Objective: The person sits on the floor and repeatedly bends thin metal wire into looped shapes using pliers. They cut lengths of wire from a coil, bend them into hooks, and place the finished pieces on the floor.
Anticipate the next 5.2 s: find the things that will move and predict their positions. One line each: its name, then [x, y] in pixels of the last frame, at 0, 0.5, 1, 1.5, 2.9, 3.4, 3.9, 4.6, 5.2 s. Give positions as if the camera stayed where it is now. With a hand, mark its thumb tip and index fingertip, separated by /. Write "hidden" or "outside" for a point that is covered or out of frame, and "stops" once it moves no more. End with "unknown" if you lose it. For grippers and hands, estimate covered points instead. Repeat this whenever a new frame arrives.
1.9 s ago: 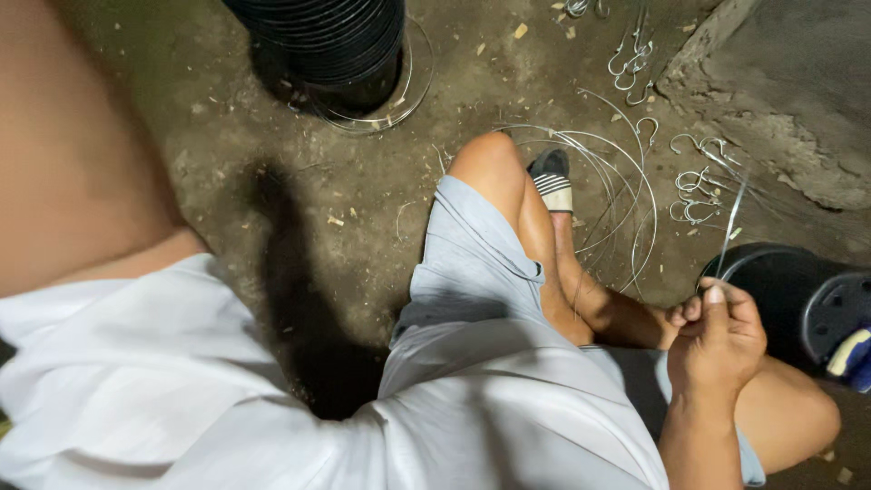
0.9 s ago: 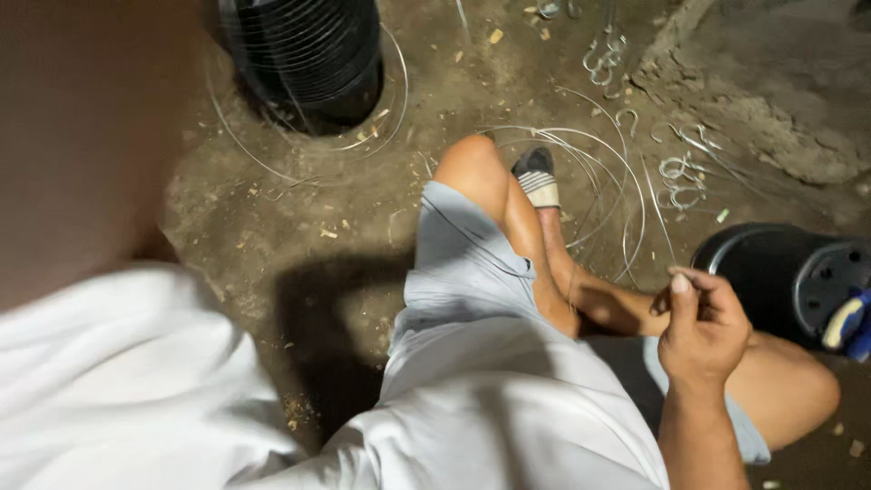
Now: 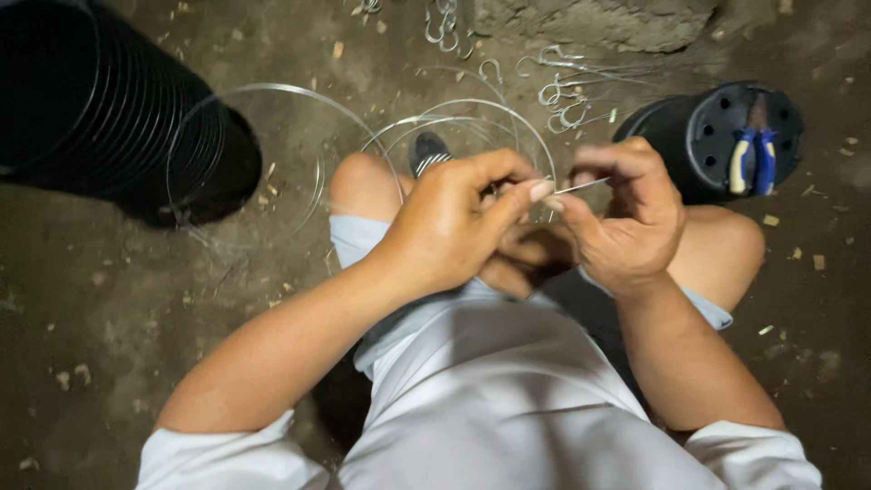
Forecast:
long coiled thin metal wire: [340, 109] [355, 110] [363, 111] [356, 109] [260, 88] [264, 66] outside [459, 94] [432, 104]
left hand: [540, 192]/[535, 198] [557, 182]/[559, 184] [551, 199]/[546, 206] [554, 186]/[548, 188] unknown
right hand: [547, 198]/[582, 156] [568, 207]/[581, 98] [554, 207]/[550, 176] [575, 180]/[562, 173] outside outside outside [487, 88]/[474, 76] [507, 60]/[499, 66]

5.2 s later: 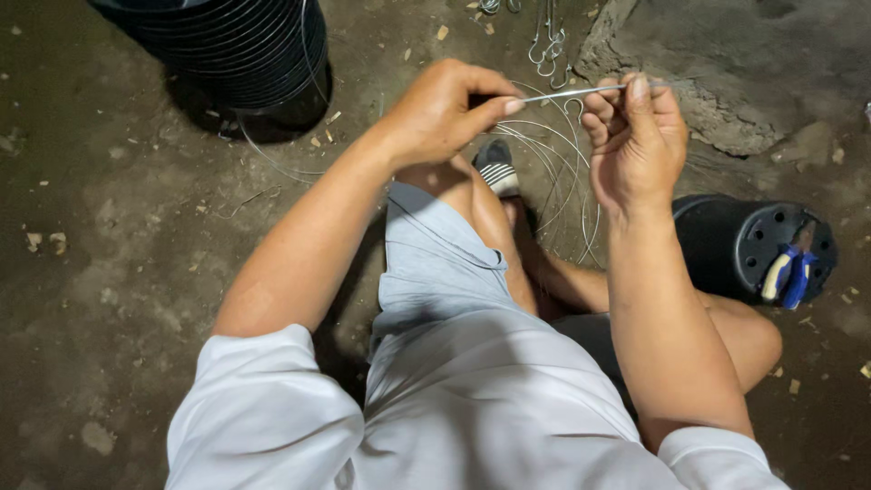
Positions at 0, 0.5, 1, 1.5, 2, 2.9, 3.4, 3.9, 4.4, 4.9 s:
long coiled thin metal wire: [558, 94] [541, 107] [526, 113] [522, 118] [529, 128] [503, 123] [501, 129] [531, 162] [526, 198] [534, 188]
blue and cream handled pliers: [793, 264] [793, 264] [793, 264] [793, 264] [793, 264] [793, 264] [793, 264] [793, 264] [793, 264] [812, 251]
left hand: [519, 106]/[520, 102] [523, 115]/[519, 114] [499, 111]/[484, 138] [490, 130]/[487, 136] [500, 136]/[500, 141] [471, 130]/[469, 126] [470, 135]/[467, 135] [486, 164]/[486, 160] [504, 194]/[500, 191] [511, 186]/[509, 180]
right hand: [643, 83]/[631, 85] [557, 117]/[549, 103] [584, 101]/[576, 103] [587, 106]/[579, 107] [521, 129]/[515, 125] [575, 108]/[567, 112] [568, 114]/[562, 118] [591, 153]/[578, 151] [792, 259]/[835, 253] [780, 268]/[829, 270]

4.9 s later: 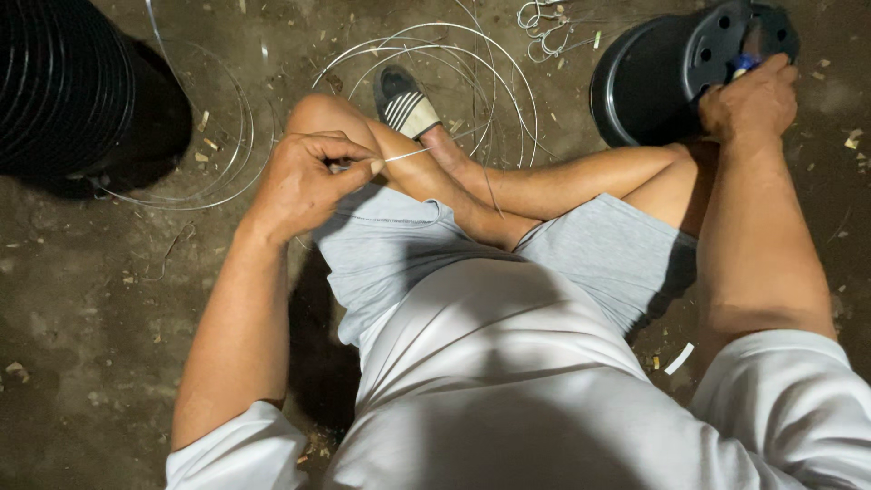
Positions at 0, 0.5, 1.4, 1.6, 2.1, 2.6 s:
long coiled thin metal wire: [401, 157] [400, 142] [414, 136] [414, 135] [408, 133] [398, 127]
blue and cream handled pliers: [746, 61] [490, 205] [410, 170] stops
left hand: [373, 168]/[372, 159] [379, 151]/[380, 143] [377, 151]/[381, 148] [378, 150]/[381, 148] [381, 149]/[384, 154] [370, 144]/[370, 140]
right hand: [724, 88]/[777, 66] [482, 219]/[482, 224] [399, 198]/[394, 167] [398, 200]/[393, 165] [401, 193]/[405, 199] [406, 198]/[399, 198]

